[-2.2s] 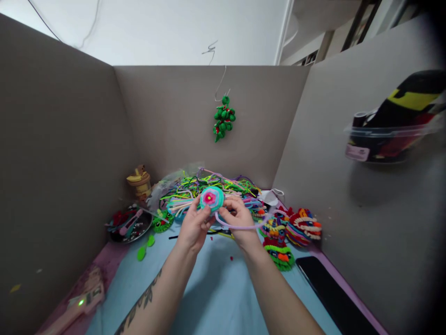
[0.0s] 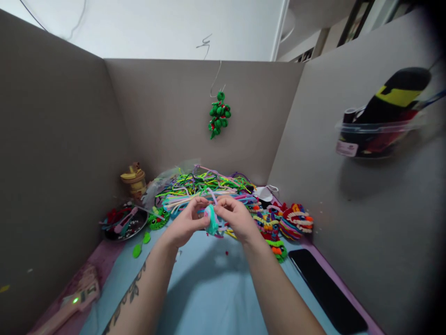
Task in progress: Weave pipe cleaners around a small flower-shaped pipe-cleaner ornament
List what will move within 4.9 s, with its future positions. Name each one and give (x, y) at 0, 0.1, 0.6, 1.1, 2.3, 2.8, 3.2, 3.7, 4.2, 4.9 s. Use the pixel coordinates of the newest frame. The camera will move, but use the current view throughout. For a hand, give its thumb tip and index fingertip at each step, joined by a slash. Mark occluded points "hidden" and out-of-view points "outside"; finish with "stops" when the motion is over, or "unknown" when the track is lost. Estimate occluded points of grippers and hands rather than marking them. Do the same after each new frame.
teal, pink and lilac pipe-cleaner flower ornament: (211, 219) (213, 215) (204, 204) (200, 202) (202, 203) (202, 203) (202, 202) (201, 203) (204, 204) (206, 209)
left hand: (212, 218)/(210, 203) (211, 216)/(209, 199) (214, 219)/(202, 188) (213, 211)/(201, 191) stops
right hand: (214, 207)/(218, 211) (216, 205)/(220, 210) (219, 200)/(217, 190) (213, 207)/(212, 202) (215, 204)/(215, 205) (216, 204)/(214, 203) (215, 204)/(213, 204) (213, 207)/(212, 208) (208, 211)/(209, 217) (214, 207)/(211, 207)

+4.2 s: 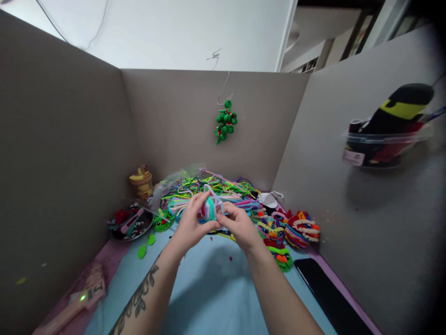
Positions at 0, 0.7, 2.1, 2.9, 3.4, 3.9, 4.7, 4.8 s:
teal, pink and lilac pipe-cleaner flower ornament: (211, 207) (213, 212) (214, 213) (216, 216) (227, 199) (206, 198) (211, 201) (213, 202)
left hand: (220, 221)/(212, 191) (223, 227)/(219, 195) (223, 223)/(220, 200) (222, 227)/(223, 201) (219, 211)/(210, 201) (202, 201)/(194, 190) (212, 206)/(194, 192) (213, 206)/(196, 193)
right hand: (215, 214)/(216, 220) (221, 210)/(218, 210) (220, 212)/(221, 212) (223, 207)/(228, 211) (237, 199)/(241, 200) (215, 206)/(215, 217) (222, 209)/(220, 213) (224, 208)/(222, 210)

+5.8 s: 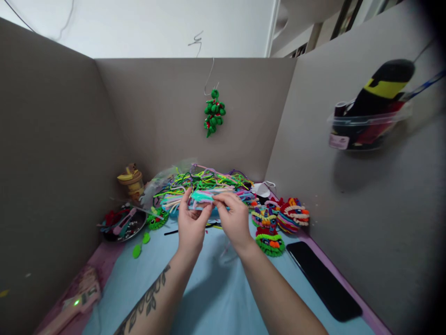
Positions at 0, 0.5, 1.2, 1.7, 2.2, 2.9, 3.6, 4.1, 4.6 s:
teal, pink and lilac pipe-cleaner flower ornament: (202, 198) (200, 196) (199, 194) (202, 197) (199, 198) (208, 201) (203, 252) (202, 239) (207, 244)
left hand: (212, 205)/(191, 188) (204, 201)/(185, 188) (196, 199)/(186, 189) (198, 199)/(187, 191) (196, 198)/(184, 193) (196, 204)/(190, 194) (205, 271)/(208, 236) (206, 247)/(201, 228) (212, 260)/(207, 230)
right hand: (217, 200)/(210, 200) (216, 201)/(211, 203) (211, 202)/(209, 203) (210, 201)/(211, 204) (207, 203)/(207, 207) (218, 203)/(219, 210) (214, 258)/(211, 258) (215, 256)/(210, 251) (218, 257)/(210, 255)

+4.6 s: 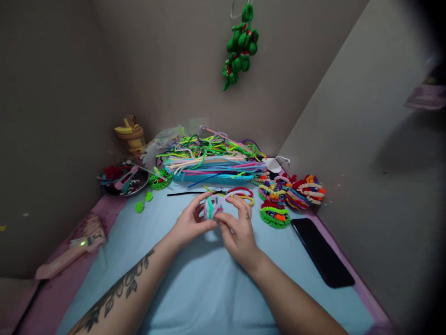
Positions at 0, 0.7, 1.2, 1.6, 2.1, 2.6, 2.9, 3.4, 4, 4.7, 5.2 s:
teal, pink and lilac pipe-cleaner flower ornament: (213, 207) (207, 208) (209, 220) (214, 227) (216, 223) (219, 223) (218, 223) (218, 221) (217, 211) (211, 206) (197, 197)
left hand: (217, 223)/(212, 194) (209, 217)/(210, 195) (206, 222)/(215, 203) (215, 235)/(224, 216) (214, 237)/(221, 210) (218, 242)/(225, 211) (217, 244)/(224, 211) (217, 237)/(221, 207) (219, 221)/(216, 199) (216, 213)/(213, 199) (203, 203)/(195, 186)
right hand: (223, 221)/(215, 218) (240, 210)/(237, 202) (239, 205)/(236, 208) (239, 206)/(237, 205) (234, 210)/(235, 206) (233, 215)/(233, 214) (232, 215)/(229, 211) (223, 231)/(218, 224) (212, 237)/(222, 198) (220, 224)/(214, 223) (208, 272)/(202, 261)

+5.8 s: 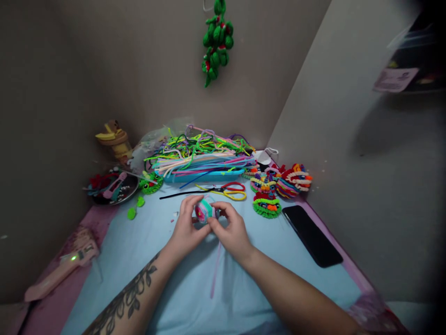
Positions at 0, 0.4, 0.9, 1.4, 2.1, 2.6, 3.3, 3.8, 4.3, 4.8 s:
teal, pink and lilac pipe-cleaner flower ornament: (204, 211) (208, 211) (207, 212) (206, 219) (202, 207) (208, 209) (209, 207) (212, 208) (212, 203) (211, 207)
left hand: (211, 222)/(206, 198) (209, 221)/(208, 200) (206, 215)/(207, 217) (205, 220)/(208, 223) (197, 205)/(193, 207) (202, 208)/(200, 209) (211, 214)/(208, 213) (206, 211)/(201, 206) (196, 208)/(181, 198) (205, 211)/(206, 214)
right hand: (211, 219)/(212, 207) (215, 215)/(213, 204) (214, 219)/(210, 213) (211, 223)/(208, 221) (218, 214)/(212, 209) (217, 214)/(218, 196) (210, 212)/(211, 213) (219, 206)/(215, 201) (215, 209)/(217, 213) (222, 204)/(216, 201)

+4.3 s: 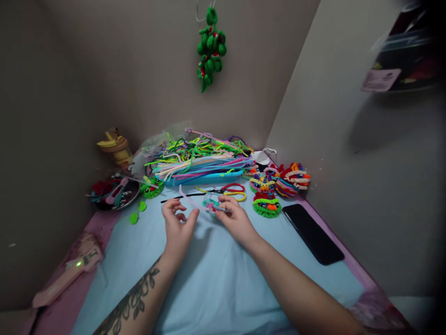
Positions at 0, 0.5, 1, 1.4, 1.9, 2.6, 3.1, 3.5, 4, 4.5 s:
teal, pink and lilac pipe-cleaner flower ornament: (213, 205) (211, 209) (212, 210) (214, 210) (213, 210) (212, 212) (210, 212) (210, 209) (209, 213) (208, 207)
left hand: (196, 210)/(182, 201) (205, 213)/(207, 216) (207, 216)/(208, 217) (204, 215)/(207, 218) (206, 219)/(208, 218) (203, 217)/(207, 215) (206, 215)/(205, 218) (209, 218)/(208, 217) (206, 217)/(205, 221) (199, 215)/(191, 203)
right hand: (215, 211)/(217, 214) (222, 205)/(216, 203) (213, 222)/(215, 220) (218, 218)/(219, 217) (215, 218)/(217, 218) (216, 219)/(220, 220) (216, 218)/(214, 213) (216, 216)/(212, 217) (213, 220)/(209, 219) (217, 212)/(215, 215)

